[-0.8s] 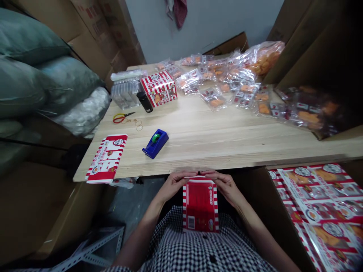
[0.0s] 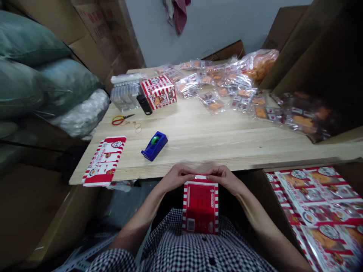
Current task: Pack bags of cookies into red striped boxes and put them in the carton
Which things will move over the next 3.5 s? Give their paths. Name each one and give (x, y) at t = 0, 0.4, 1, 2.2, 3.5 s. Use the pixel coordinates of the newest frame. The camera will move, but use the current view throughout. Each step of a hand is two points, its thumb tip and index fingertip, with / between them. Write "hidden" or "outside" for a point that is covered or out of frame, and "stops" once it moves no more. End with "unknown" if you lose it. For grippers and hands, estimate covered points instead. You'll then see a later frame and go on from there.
red striped cookie box: (200, 205) (200, 206) (199, 207) (197, 209) (192, 160)
left hand: (196, 178)/(200, 176) (194, 180)/(199, 178) (192, 187)/(197, 180) (199, 187)/(204, 180) (143, 158)/(143, 160)
right hand: (206, 178)/(204, 176) (206, 180)/(204, 178) (213, 183)/(202, 178) (201, 188)/(196, 173) (203, 156)/(198, 149)

